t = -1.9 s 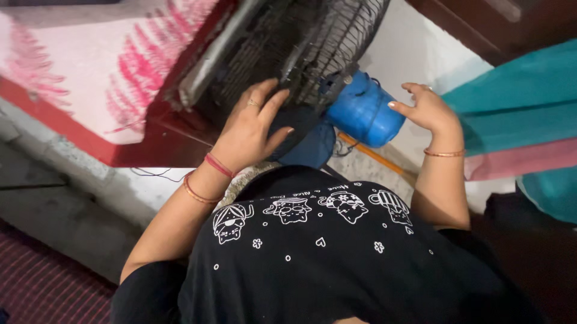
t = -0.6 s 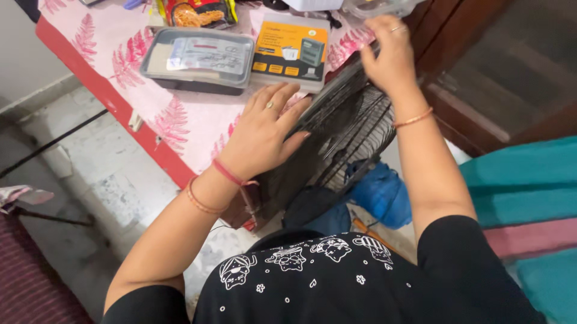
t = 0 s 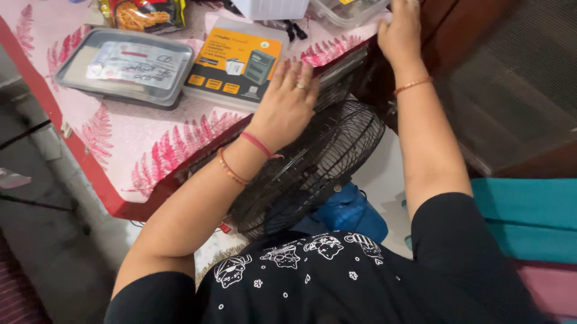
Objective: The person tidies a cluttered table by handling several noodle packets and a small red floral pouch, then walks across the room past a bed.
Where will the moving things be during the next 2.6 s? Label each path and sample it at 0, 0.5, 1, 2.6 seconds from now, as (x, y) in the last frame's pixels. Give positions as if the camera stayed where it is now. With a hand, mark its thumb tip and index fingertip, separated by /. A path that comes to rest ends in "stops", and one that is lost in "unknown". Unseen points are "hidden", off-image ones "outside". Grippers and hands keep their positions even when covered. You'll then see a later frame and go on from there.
white molded plastic tray: (270, 8) (270, 8) (270, 8) (255, 11)
left hand: (311, 112)/(313, 77) (311, 108)/(308, 76) (276, 87)/(267, 50) (185, 55)/(120, 13)
right hand: (385, 19)/outside (404, 24)/(403, 26) (401, 23)/(401, 25) outside

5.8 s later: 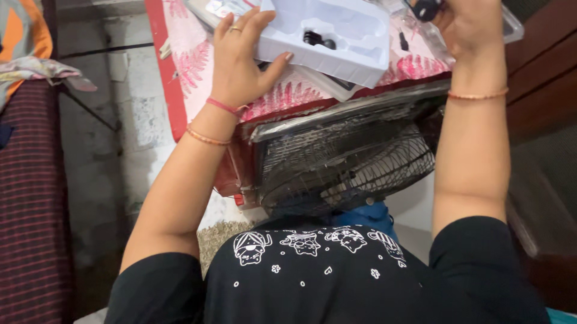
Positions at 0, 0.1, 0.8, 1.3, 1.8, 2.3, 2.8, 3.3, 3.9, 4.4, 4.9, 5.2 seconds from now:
white molded plastic tray: (325, 38) (324, 37) (324, 41) (325, 42) (324, 41) (319, 35) (323, 9) (321, 2) outside (314, 5) stops
black and grey clamp mount: hidden (412, 12) (331, 8) (331, 7) (331, 7) (338, 11) outside outside outside outside outside outside
left hand: (286, 55)/(269, 15) (287, 56)/(270, 13) (287, 54)/(263, 6) (288, 54)/(266, 8) (289, 55)/(267, 9) (255, 5)/outside (273, 2)/outside (272, 17)/outside (265, 13)/outside (266, 14)/outside (255, 12)/outside (249, 12)/outside

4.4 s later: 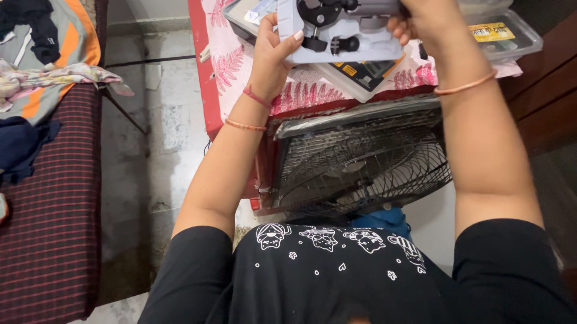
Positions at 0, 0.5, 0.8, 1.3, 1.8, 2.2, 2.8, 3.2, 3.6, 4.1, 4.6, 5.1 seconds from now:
white molded plastic tray: (341, 30) (339, 30) (342, 30) (341, 34) (344, 33) (339, 34) (312, 22) (309, 28) (305, 26) (300, 26) stops
black and grey clamp mount: (347, 9) (340, 12) (340, 11) (340, 16) (341, 14) (322, 18) (305, 3) (306, 16) (303, 15) (300, 15) stops
small black thumb screw: (423, 51) hidden hidden hidden hidden hidden (417, 64) (403, 30) (335, 57) (338, 58) (343, 62) (342, 61)
left hand: (298, 36)/(289, 14) (288, 34)/(283, 16) (283, 34)/(282, 17) (288, 37)/(284, 18) (288, 29)/(287, 17) (278, 39)/(277, 16) (260, 38)/(260, 15) (255, 42)/(255, 19) (254, 41)/(252, 17) (254, 44)/(251, 18) (248, 42)/(248, 17) (249, 43)/(248, 18)
right hand: outside/(392, 7) outside (410, 1)/outside (400, 8)/outside (403, 18)/(397, 1) (431, 9)/(414, 9) (411, 69)/(415, 62) (399, 44)/(405, 32) (340, 61)/(339, 54) (351, 75)/(336, 55) (358, 56)/(374, 34) (346, 62)/(362, 32)

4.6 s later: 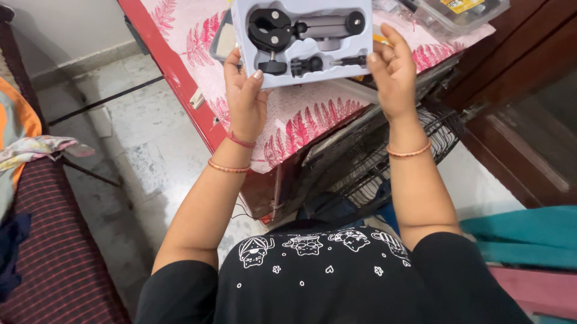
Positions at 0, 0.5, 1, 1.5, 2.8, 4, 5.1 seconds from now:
white molded plastic tray: (304, 40) (304, 41) (306, 42) (303, 42) (281, 43) (327, 25) (361, 15)
black and grey clamp mount: (300, 28) (299, 29) (301, 31) (298, 31) (269, 26) hidden (359, 5)
small black thumb screw: (350, 61) (350, 61) (346, 65) (348, 64) (332, 45) hidden hidden
clear case with orange and black label: (362, 85) (362, 85) (362, 85) (362, 85) (368, 56) (414, 46) (234, 56)
black container with clear labelled lid: (223, 40) (223, 40) (223, 40) (223, 40) (223, 40) (223, 40) (296, 34)
left hand: (257, 74)/(242, 45) (257, 75)/(243, 46) (258, 75)/(243, 46) (254, 74)/(242, 46) (220, 71)/(225, 49) (314, 7)/(301, 13) (209, 87)/(180, 53)
right hand: (375, 54)/(383, 27) (363, 65)/(370, 28) (357, 60)/(363, 28) (360, 54)/(367, 25) (392, 95)/(386, 69) (454, 74)/(475, 47) (317, 60)/(320, 41)

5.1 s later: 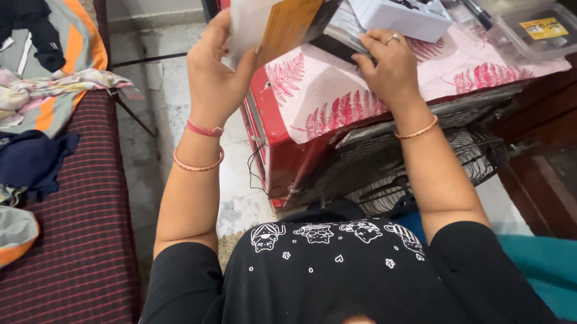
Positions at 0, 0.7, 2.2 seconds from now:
clear case with orange and black label: (279, 25) (320, 22) (393, 35)
black container with clear labelled lid: (344, 34) (349, 69) (372, 90)
left hand: (253, 50)/(237, 14) (277, 54)/(279, 25) (360, 124)/(384, 104)
right hand: (356, 57)/(362, 39) (367, 106)/(356, 81) (387, 132)/(393, 104)

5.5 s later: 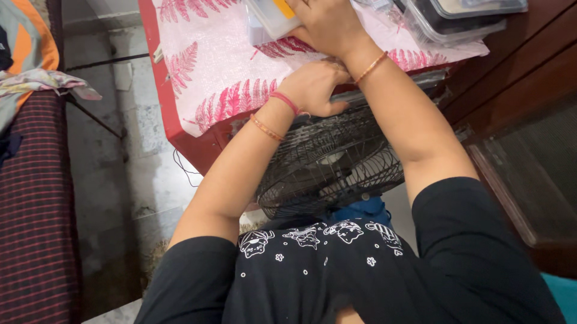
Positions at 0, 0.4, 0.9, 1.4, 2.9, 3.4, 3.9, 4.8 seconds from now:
white molded plastic tray: (261, 31) (261, 31) (261, 31) (261, 31) hidden outside outside hidden
clear case with orange and black label: (275, 14) (375, 16) (462, 9) hidden (477, 4) stops
left hand: (343, 107)/(354, 81) (343, 106)/(353, 77) (344, 106)/(354, 76) (348, 104)/(356, 76) (351, 111)/(359, 83) (352, 113)/(362, 84) (352, 113)/(361, 85) (295, 112)/(294, 69)
right hand: (291, 33)/(290, 1) (398, 24)/(399, 15) (498, 21)/(490, 15) (441, 4)/outside unknown

